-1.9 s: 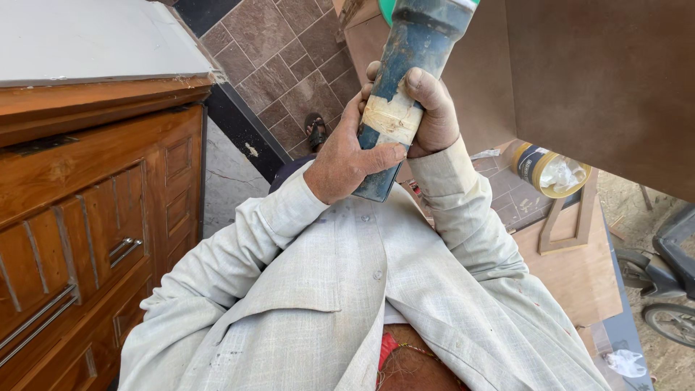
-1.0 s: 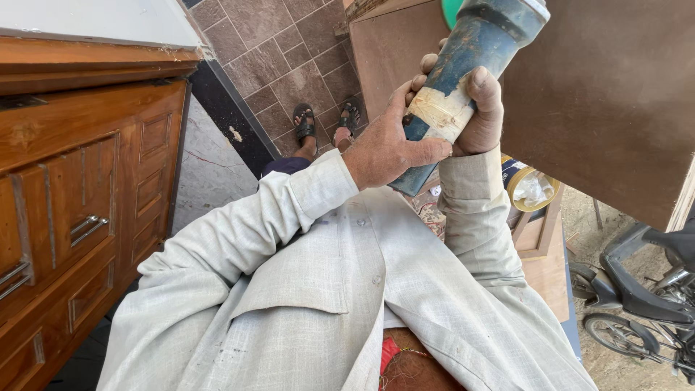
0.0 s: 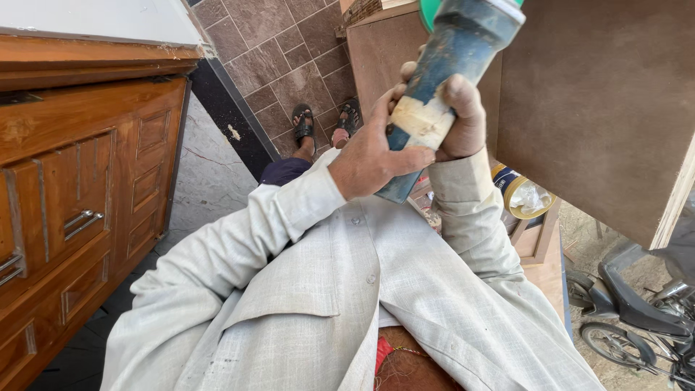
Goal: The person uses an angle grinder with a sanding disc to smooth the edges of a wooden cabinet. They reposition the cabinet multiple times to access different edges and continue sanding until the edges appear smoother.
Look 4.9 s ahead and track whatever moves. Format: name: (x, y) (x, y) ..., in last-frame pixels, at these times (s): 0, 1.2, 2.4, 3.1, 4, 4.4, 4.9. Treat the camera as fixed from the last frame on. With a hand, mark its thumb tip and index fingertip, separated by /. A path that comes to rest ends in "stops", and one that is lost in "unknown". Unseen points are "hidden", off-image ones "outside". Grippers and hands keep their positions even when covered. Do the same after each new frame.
blue angle grinder with green sanding disc: (445, 78) (392, 89) (381, 96) (458, 89) (477, 65) (460, 67) (407, 95)
left hand: (427, 157)/(399, 90) (387, 173)/(363, 114) (378, 185)/(355, 121) (430, 174)/(405, 106) (464, 127)/(437, 62) (442, 129)/(420, 68) (343, 145)/(354, 93)
right hand: (454, 84)/(423, 52) (399, 100)/(370, 81) (382, 115)/(354, 93) (460, 102)/(431, 69) (503, 57)/(470, 29) (484, 61)/(454, 31) (396, 122)/(370, 87)

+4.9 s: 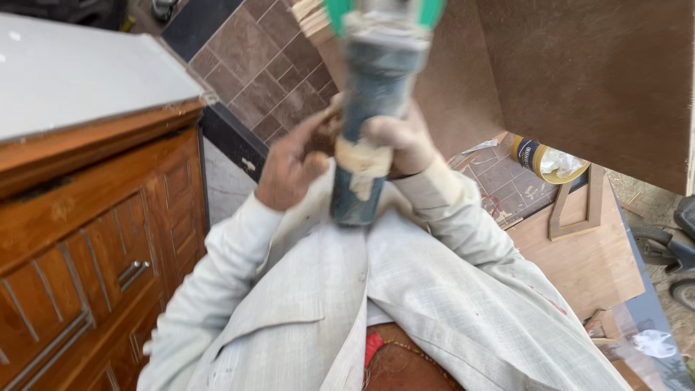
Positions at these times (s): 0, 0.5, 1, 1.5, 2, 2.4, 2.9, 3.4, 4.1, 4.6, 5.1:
blue angle grinder with green sanding disc: (376, 98) (546, 129) (510, 137) (399, 114) (376, 134) (381, 143) (361, 138) (376, 132) (377, 119) (342, 129) (404, 101)
left hand: (325, 161)/(331, 107) (322, 14)/(318, 18) (338, 71)/(335, 47) (338, 197)/(344, 110) (343, 226)/(336, 139) (339, 236)/(335, 151) (325, 233)/(318, 151) (342, 220)/(338, 137) (344, 212)/(335, 132) (316, 222)/(312, 147) (374, 192)/(357, 110)
right hand: (368, 128)/(342, 97) (536, 170)/(524, 109) (497, 170)/(492, 116) (384, 136)/(385, 88) (366, 151)/(359, 114) (368, 166)/(362, 126) (343, 166)/(340, 124) (368, 150)/(361, 110) (370, 140)/(361, 100) (327, 151)/(323, 111) (404, 113)/(387, 78)

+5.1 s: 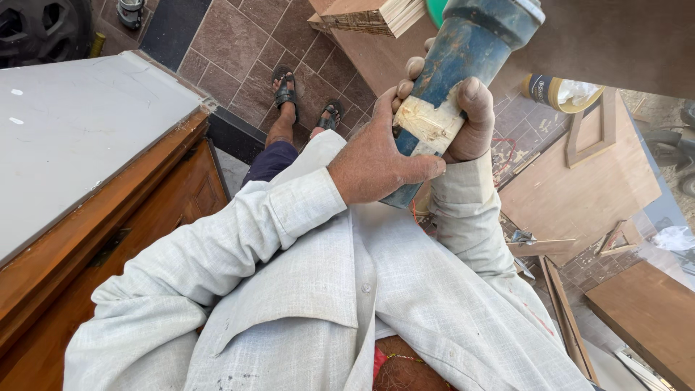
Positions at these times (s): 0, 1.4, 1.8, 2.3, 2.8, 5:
blue angle grinder with green sanding disc: (456, 71) (421, 41) outside outside (587, 14) outside
left hand: (439, 171)/(393, 88) (407, 135)/(374, 65) (443, 89)/(403, 34) (515, 95)/outside (537, 125)/outside outside
right hand: (470, 86)/(432, 48) (434, 49)/(398, 24) outside outside (635, 18)/outside outside

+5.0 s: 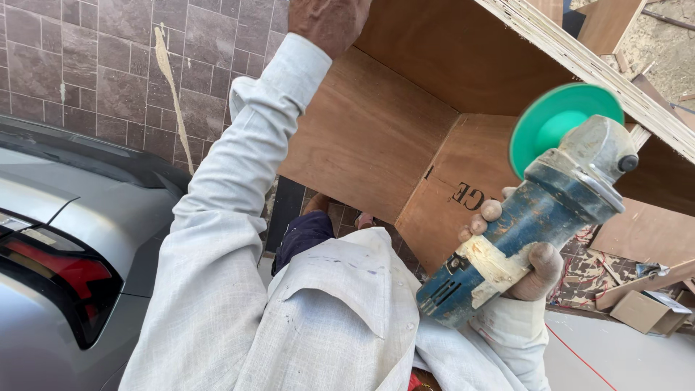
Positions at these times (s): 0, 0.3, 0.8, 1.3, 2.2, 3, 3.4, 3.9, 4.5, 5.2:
blue angle grinder with green sanding disc: (538, 212) (469, 151) (403, 51) (408, 40) (412, 52) (384, 83) (441, 109) (480, 149) (563, 166) (359, 66)
left hand: outside/(347, 12) (417, 217)/(423, 163) (406, 107)/(399, 71) (409, 112)/(403, 80) (411, 128)/(405, 97) (382, 147)/(380, 121) (425, 175)/(419, 145) (455, 202)/(452, 174) (539, 210)/(524, 178) (369, 83)/(369, 64)
right hand: (540, 249)/(511, 204) (466, 177)/(448, 134) (423, 14)/(385, 10) (426, 19)/(387, 10) (428, 43)/(392, 34) (397, 67)/(360, 67) (456, 106)/(424, 88) (493, 149)/(464, 127) (595, 167)/(560, 139) outside/(350, 6)

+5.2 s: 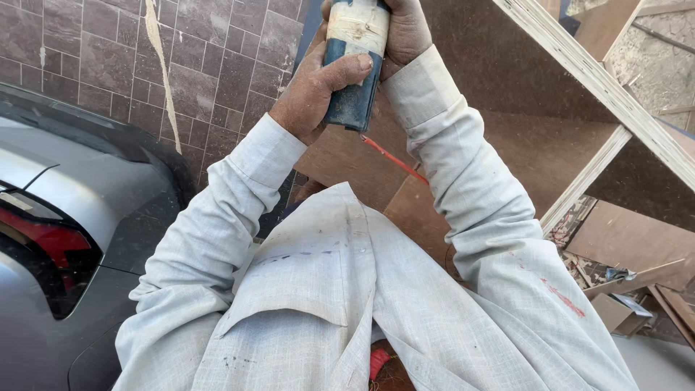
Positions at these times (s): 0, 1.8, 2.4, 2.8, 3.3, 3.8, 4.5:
blue angle grinder with green sanding disc: (356, 49) (516, 167) (341, 53) (366, 62) (521, 220) (523, 257) (520, 382)
right hand: outside (513, 197)/(491, 152) outside (377, 37)/(355, 24) (576, 222)/(541, 182) (560, 282)/(553, 227) outside/(529, 361)

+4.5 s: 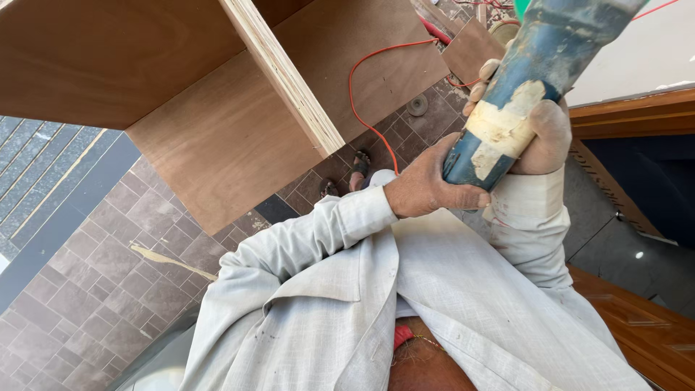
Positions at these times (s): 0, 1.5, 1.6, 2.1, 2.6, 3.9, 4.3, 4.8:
blue angle grinder with green sanding disc: (527, 81) outside outside outside outside (486, 64) (479, 41) (479, 41)
left hand: (484, 202)/(479, 141) (386, 130)/(369, 123) (383, 128)/(366, 124) (385, 134)/(371, 129) (406, 173)/(390, 170) (436, 234)/(430, 226) (442, 188)/(439, 182) (423, 150)/(408, 147)
right hand: (540, 108)/(511, 58) outside/(677, 106) outside outside (646, 4)/outside (478, 104)/(488, 89) (509, 159)/(505, 152) (495, 89)/(483, 85)

